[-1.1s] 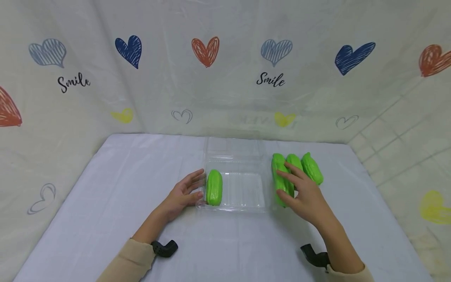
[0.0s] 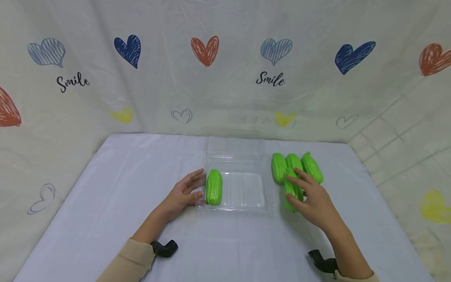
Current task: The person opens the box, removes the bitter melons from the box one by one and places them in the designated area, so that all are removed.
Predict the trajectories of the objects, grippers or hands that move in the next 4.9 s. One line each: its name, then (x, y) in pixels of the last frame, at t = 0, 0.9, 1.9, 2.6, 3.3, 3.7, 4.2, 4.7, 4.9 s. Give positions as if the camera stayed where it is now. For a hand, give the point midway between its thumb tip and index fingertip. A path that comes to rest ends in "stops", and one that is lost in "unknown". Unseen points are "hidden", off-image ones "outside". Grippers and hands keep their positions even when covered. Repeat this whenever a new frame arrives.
green bitter melon: (291, 191) (294, 194) (296, 204) stops
right hand: (293, 187) (296, 192) (298, 201) (297, 198) (278, 183) (258, 179) (237, 180) (229, 181) (226, 181)

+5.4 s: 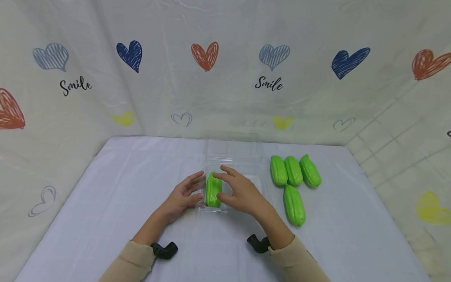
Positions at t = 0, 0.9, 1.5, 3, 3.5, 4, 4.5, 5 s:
green bitter melon: (214, 190) (213, 189) (214, 189) (249, 178) (260, 178) (269, 178) (277, 179) (287, 180)
right hand: (221, 186) (212, 190) (212, 191) (248, 184) (258, 183) (268, 182) (276, 181) (286, 181)

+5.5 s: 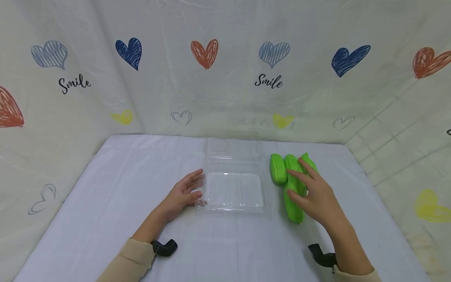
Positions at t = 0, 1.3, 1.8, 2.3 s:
green bitter melon: (297, 181) (317, 198) (315, 201) (313, 201)
right hand: (295, 182) (317, 198) (314, 201) (312, 200)

